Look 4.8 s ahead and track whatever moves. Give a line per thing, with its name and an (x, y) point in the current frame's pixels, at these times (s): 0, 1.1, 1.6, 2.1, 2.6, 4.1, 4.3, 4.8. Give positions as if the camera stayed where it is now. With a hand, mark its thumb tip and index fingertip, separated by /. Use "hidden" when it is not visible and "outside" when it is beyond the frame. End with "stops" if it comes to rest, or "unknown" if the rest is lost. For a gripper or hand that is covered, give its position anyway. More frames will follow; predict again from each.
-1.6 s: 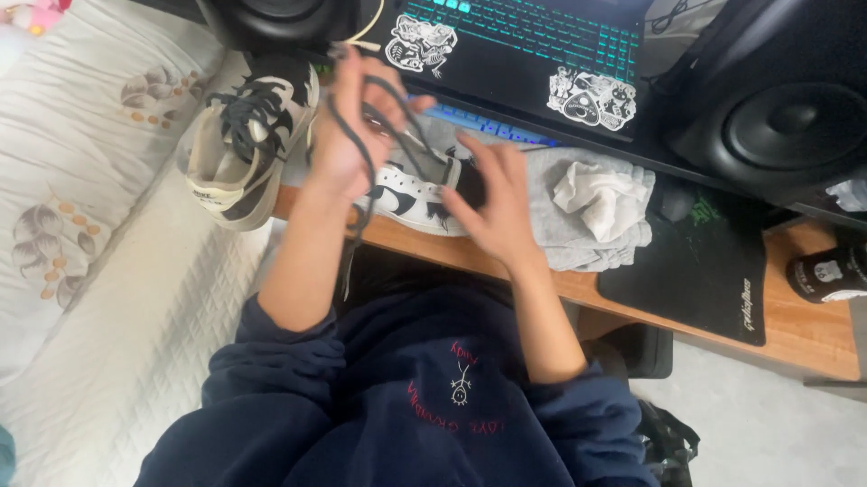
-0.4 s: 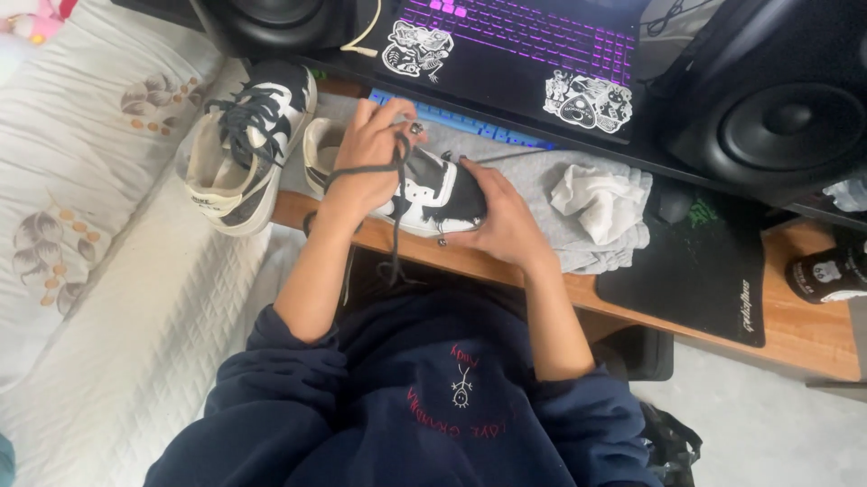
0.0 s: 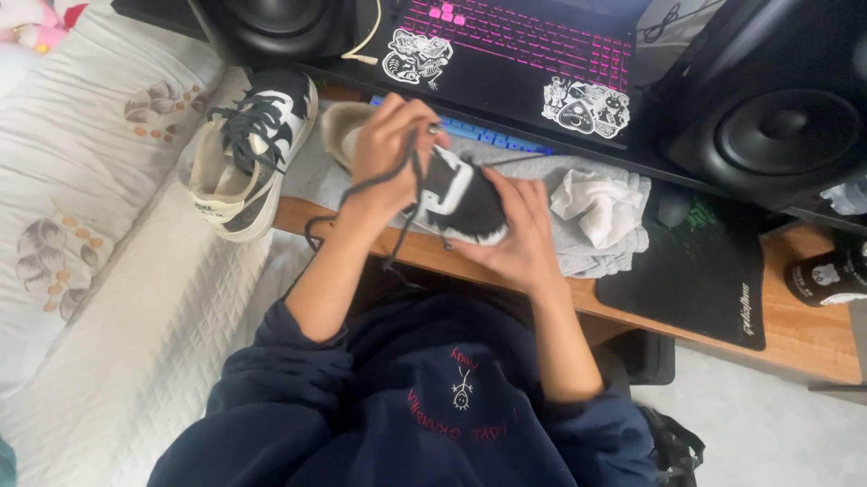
black and white sneaker with frayed toe: (417, 179) (438, 191) stops
dark gray shoelace: (406, 165) (404, 189) (408, 178) (468, 193) (444, 201) (480, 200) (480, 183) (525, 264)
left hand: (438, 126)/(438, 147) (421, 160)/(428, 182) (458, 167)/(441, 190) (400, 198)/(389, 210) (130, 159)/(135, 147) (440, 199)/(436, 184) (399, 179)/(379, 167) (424, 310)/(430, 299)
right hand: (446, 246)/(484, 167) (446, 259)/(490, 227) (458, 234)/(473, 186) (619, 150)/(652, 126) (720, 191)/(743, 186) (511, 218)/(501, 213) (570, 200)/(572, 192) (582, 170)/(546, 183)

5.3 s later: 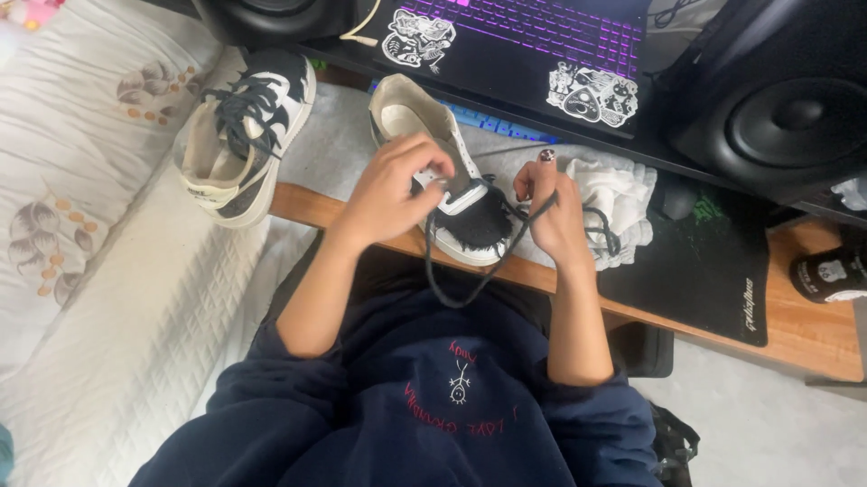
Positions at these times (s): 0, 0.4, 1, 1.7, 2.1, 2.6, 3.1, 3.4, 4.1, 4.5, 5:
dark gray shoelace: (499, 265) (513, 233) (503, 227) (500, 225) (499, 227) (481, 226) (470, 219) (459, 198) (472, 171) (472, 189) (464, 180)
left hand: (435, 190)/(449, 179) (467, 185)/(458, 176) (462, 173)/(453, 159) (453, 170)/(453, 167) (456, 169)/(453, 167) (448, 164)/(448, 169) (419, 136)/(431, 149) (338, 102)/(342, 110) (447, 173)/(441, 164) (443, 151)/(442, 152) (357, 85)/(365, 76)
right hand: (550, 150)/(516, 202) (524, 149)/(518, 201) (487, 162)/(483, 155) (473, 165)/(469, 151) (474, 161)/(478, 159) (463, 173)/(465, 163) (468, 175)/(468, 164) (478, 174)/(469, 164) (510, 145)/(498, 156) (472, 174)/(471, 165) (502, 150)/(471, 159)

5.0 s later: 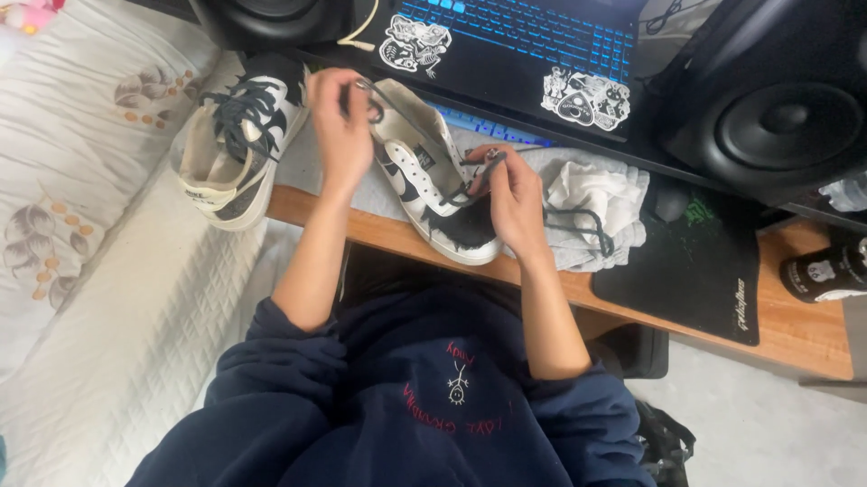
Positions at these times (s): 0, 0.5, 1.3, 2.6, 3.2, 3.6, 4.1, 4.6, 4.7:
dark gray shoelace: (461, 183) (459, 178) (461, 178) (453, 171) (470, 182) (477, 188) (512, 215) (486, 235) (481, 235)
left hand: (355, 89)/(362, 80) (294, 86)/(298, 75) (449, 168)/(446, 156) (391, 105)/(397, 115) (417, 125)/(408, 127) (407, 126)/(410, 105) (493, 214)/(501, 204) (484, 241)/(475, 248) (466, 233)/(478, 225)
right hand: (498, 153)/(468, 161) (497, 155)/(492, 144) (488, 157)/(481, 142) (472, 170)/(465, 166) (530, 217)/(520, 210) (554, 185)/(548, 183) (531, 192)/(519, 173) (488, 237)/(478, 228) (493, 239)/(486, 225)

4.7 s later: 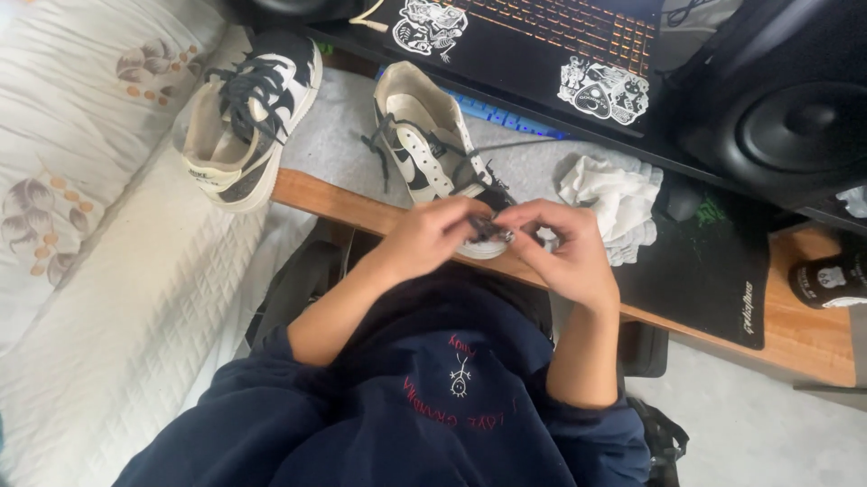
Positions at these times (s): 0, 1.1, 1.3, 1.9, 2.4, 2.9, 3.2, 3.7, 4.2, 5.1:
dark gray shoelace: (490, 227) (435, 238) (437, 238) (431, 234) (429, 230) (428, 230) (429, 229) (428, 232) (447, 163) (457, 163)
left hand: (474, 225)/(487, 217) (428, 188)/(435, 185) (426, 184)/(433, 184) (431, 188)/(427, 183) (435, 186)/(424, 191) (438, 186)/(436, 181) (432, 183)/(428, 179) (446, 176)/(450, 157) (436, 179)/(438, 167) (423, 177)/(441, 161)
right hand: (503, 232)/(496, 217) (458, 181)/(447, 176) (458, 183)/(447, 177) (458, 184)/(447, 181) (458, 186)/(446, 175) (452, 177)/(449, 172) (450, 179)/(446, 172) (454, 173)/(453, 165) (478, 132)/(475, 128) (456, 162)/(448, 146)

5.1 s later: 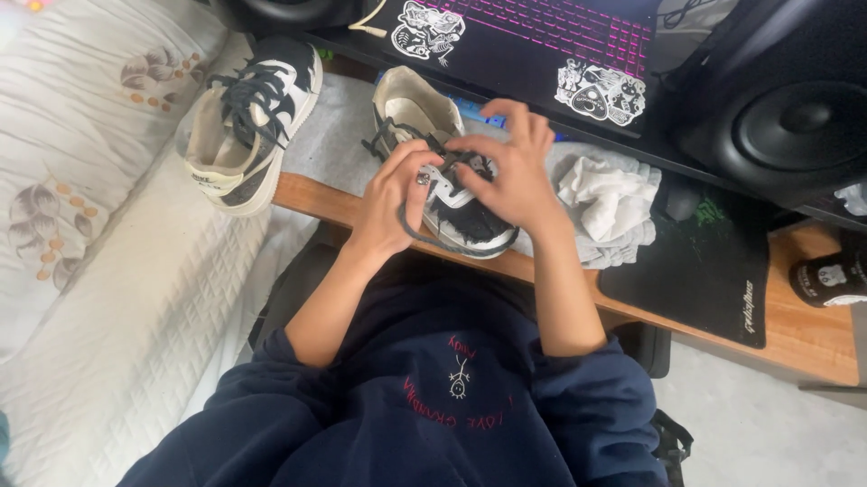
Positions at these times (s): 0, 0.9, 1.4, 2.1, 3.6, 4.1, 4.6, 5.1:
dark gray shoelace: (455, 165) (462, 184) (454, 189) (457, 166) (516, 171) (529, 188) (525, 209) (500, 206)
left hand: (421, 178)/(439, 163) (417, 172)/(437, 169) (417, 163)/(435, 170) (428, 176)/(438, 165) (434, 183)/(441, 175) (435, 186)/(439, 178) (469, 134)/(444, 145) (450, 137)/(429, 152)
right hand: (453, 163)/(446, 148) (476, 147)/(471, 142) (455, 178)/(462, 176) (503, 130)/(499, 103) (698, 120)/(663, 112) (754, 119)/(748, 148) (578, 144)/(569, 154) (531, 215)/(514, 199)

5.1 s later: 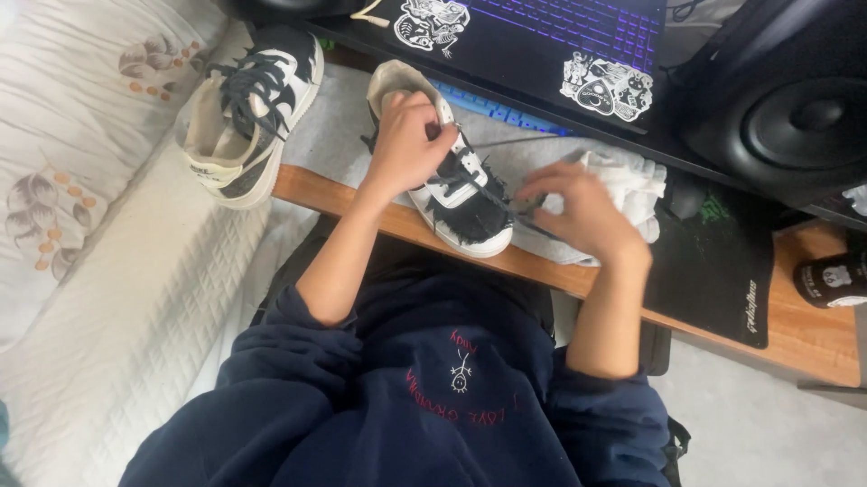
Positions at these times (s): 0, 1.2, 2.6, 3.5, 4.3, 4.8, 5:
dark gray shoelace: (504, 203) (462, 165) (481, 145) (465, 149) (470, 159) (450, 147) (451, 150)
left hand: (454, 132)/(433, 147) (437, 141)/(433, 147) (417, 101)/(443, 113) (448, 129)/(448, 119) (391, 87)/(386, 88) (262, 72)/(282, 79) (338, 91)/(322, 87)
right hand: (536, 212)/(518, 195) (462, 137)/(455, 122) (534, 124)/(528, 95) (482, 141)/(477, 117) (505, 127)/(486, 139) (489, 140)/(482, 128) (483, 142)/(475, 130)

